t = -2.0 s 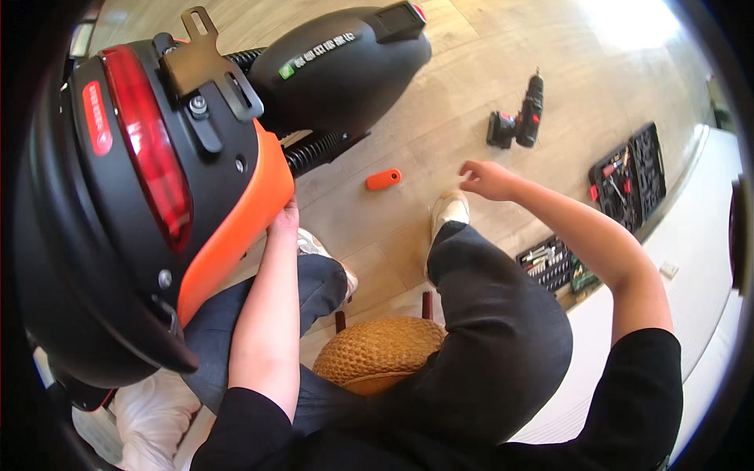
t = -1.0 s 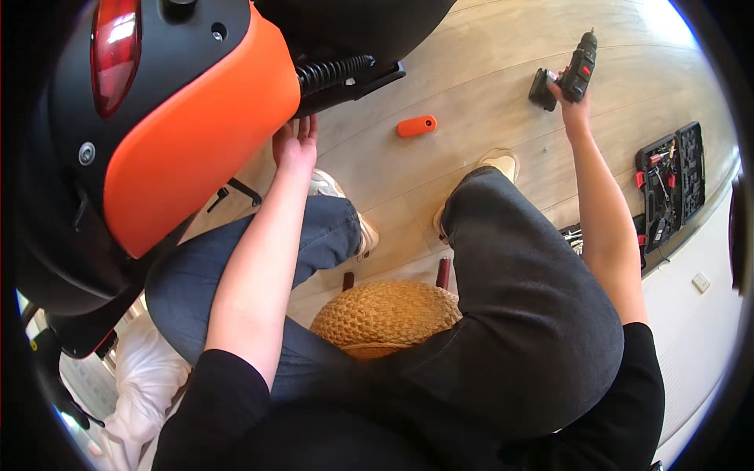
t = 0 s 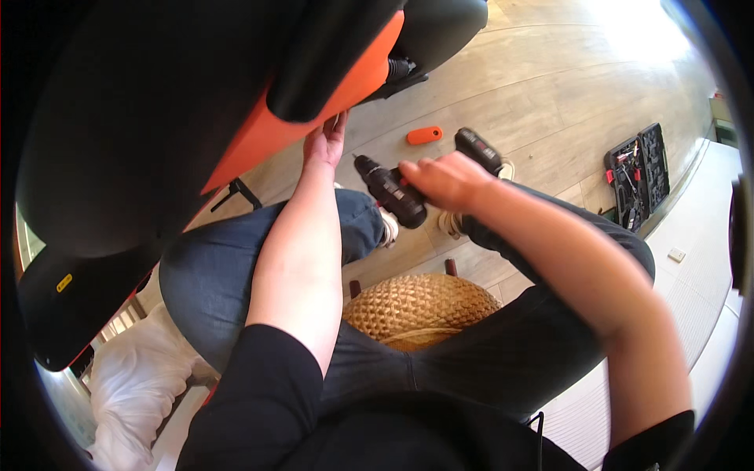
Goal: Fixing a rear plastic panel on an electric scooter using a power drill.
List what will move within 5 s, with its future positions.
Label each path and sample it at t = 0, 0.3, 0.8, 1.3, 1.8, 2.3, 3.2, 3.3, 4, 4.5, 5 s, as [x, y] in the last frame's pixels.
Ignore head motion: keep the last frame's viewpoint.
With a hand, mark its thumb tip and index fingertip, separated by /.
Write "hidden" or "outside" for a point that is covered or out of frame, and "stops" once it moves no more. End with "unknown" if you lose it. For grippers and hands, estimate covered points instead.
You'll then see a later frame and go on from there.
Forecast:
black cordless power drill: [406, 186] [407, 176] [386, 165] [369, 163] [366, 157] stops
long black plastic panel: [395, 88] [402, 90] [372, 93] [374, 93] [377, 93] [377, 93] [376, 93] [375, 93] [371, 101] stops
left hand: [316, 107]/[315, 98] [320, 108]/[320, 100] [310, 113]/[318, 102] [301, 114]/[310, 102] [298, 111]/[311, 99] [298, 112]/[310, 99] [298, 111]/[309, 102] [297, 111]/[309, 102] [301, 114]/[310, 101] [306, 110]/[312, 100] [311, 109]/[315, 101]
right hand: [428, 183]/[422, 173] [422, 180]/[419, 166] [385, 167]/[379, 150] [372, 175]/[367, 161] [369, 165]/[366, 149] [362, 166]/[364, 150] [371, 165]/[368, 153] [371, 164]/[368, 152] [366, 166]/[364, 152] stops

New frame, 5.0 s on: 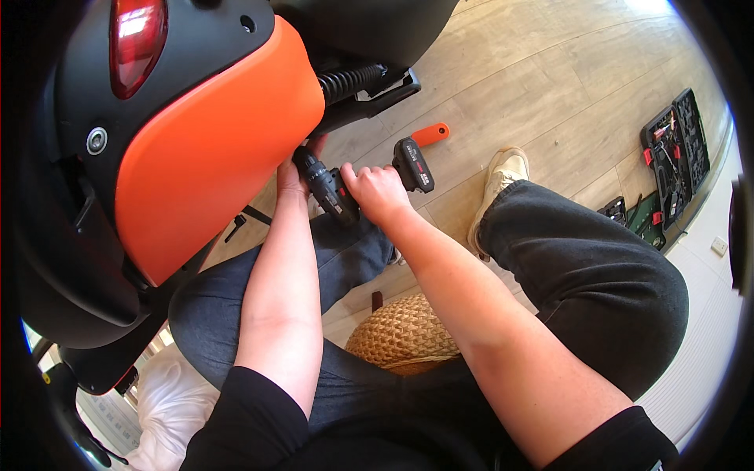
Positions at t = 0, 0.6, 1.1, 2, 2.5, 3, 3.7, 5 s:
left hand: [292, 133]/[299, 121] [293, 133]/[301, 119] [290, 135]/[295, 117] [291, 133]/[291, 122] [291, 134]/[287, 119] [283, 142]/[294, 131] [222, 351]/[216, 327] unknown
right hand: [359, 187]/[355, 171] [362, 185]/[356, 168] [361, 185]/[356, 167] [349, 193]/[347, 174] [347, 195]/[344, 174] [346, 194]/[345, 180] [343, 194]/[343, 188] [347, 191]/[348, 186]

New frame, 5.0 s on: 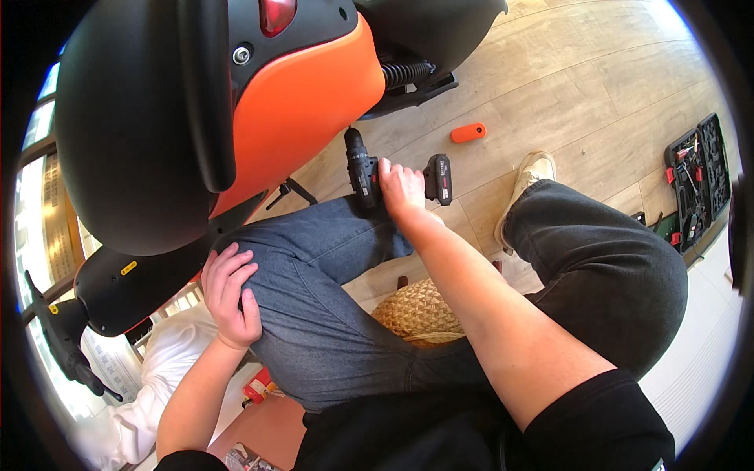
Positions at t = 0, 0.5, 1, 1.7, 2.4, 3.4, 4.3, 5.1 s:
black cordless power drill: [376, 173] [375, 172] [375, 172] [374, 172] [378, 170] [374, 166] [400, 183] [413, 195]
long black plastic panel: [401, 101] [401, 101] [401, 101] [401, 101] [401, 101] [400, 101] [417, 124] [418, 133]
right hand: [388, 175]/[389, 171] [389, 175]/[389, 171] [389, 175]/[389, 171] [387, 175]/[388, 171] [374, 181]/[383, 166] [392, 166]/[386, 164] [401, 195]/[399, 185] [438, 197]/[436, 199]

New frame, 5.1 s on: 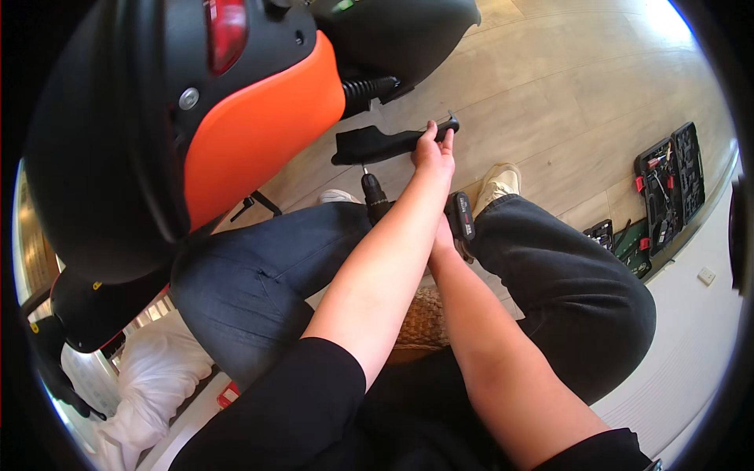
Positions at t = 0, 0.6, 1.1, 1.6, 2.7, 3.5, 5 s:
black cordless power drill: [382, 207] [365, 189] [416, 199] [421, 186] [409, 187] stops
long black plastic panel: [389, 144] [364, 132] [372, 114] [381, 109] [369, 112] stops
left hand: [426, 119]/[429, 125] [402, 101]/[404, 102] [399, 98]/[402, 95] [380, 100]/[400, 93] [369, 106]/[380, 103] [303, 131]/[302, 124] [316, 131]/[304, 125]
right hand: [408, 208]/[406, 210] [388, 216]/[393, 220] [424, 211]/[425, 195] [429, 215]/[434, 185] [403, 101]/[404, 106] [386, 103]/[397, 95] [392, 106]/[401, 95]

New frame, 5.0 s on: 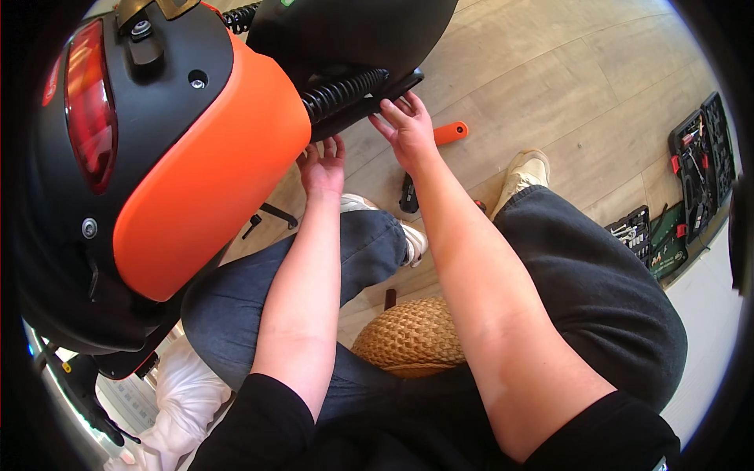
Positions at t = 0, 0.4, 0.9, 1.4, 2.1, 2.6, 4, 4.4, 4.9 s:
black cordless power drill: [411, 194] [411, 194] [411, 194] [411, 194] [411, 194] [411, 194] [381, 201] [370, 197] [355, 202]
right hand: [384, 102]/[396, 87] [385, 102]/[398, 87] [384, 99]/[414, 82] [385, 99]/[415, 80] [370, 113]/[374, 99] [384, 126]/[391, 113] [399, 219]/[393, 172] [397, 210]/[377, 169] [388, 208]/[363, 173]

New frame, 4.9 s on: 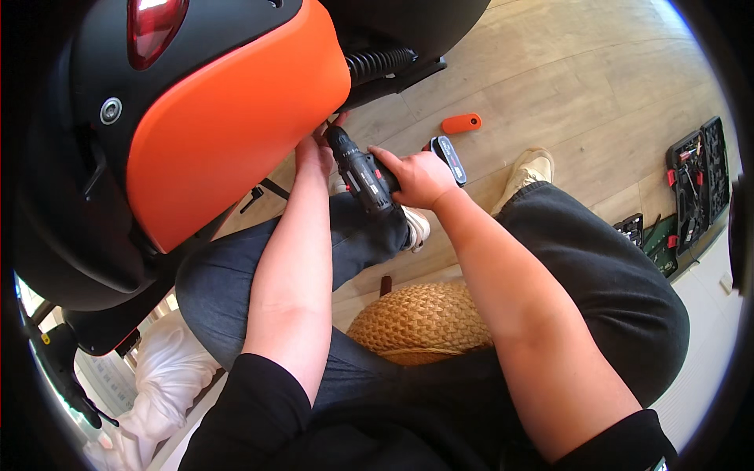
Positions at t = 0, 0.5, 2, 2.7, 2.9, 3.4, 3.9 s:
right hand: [397, 189]/[376, 151] [391, 180]/[372, 145] [389, 170]/[382, 156] [387, 168]/[380, 152] stops

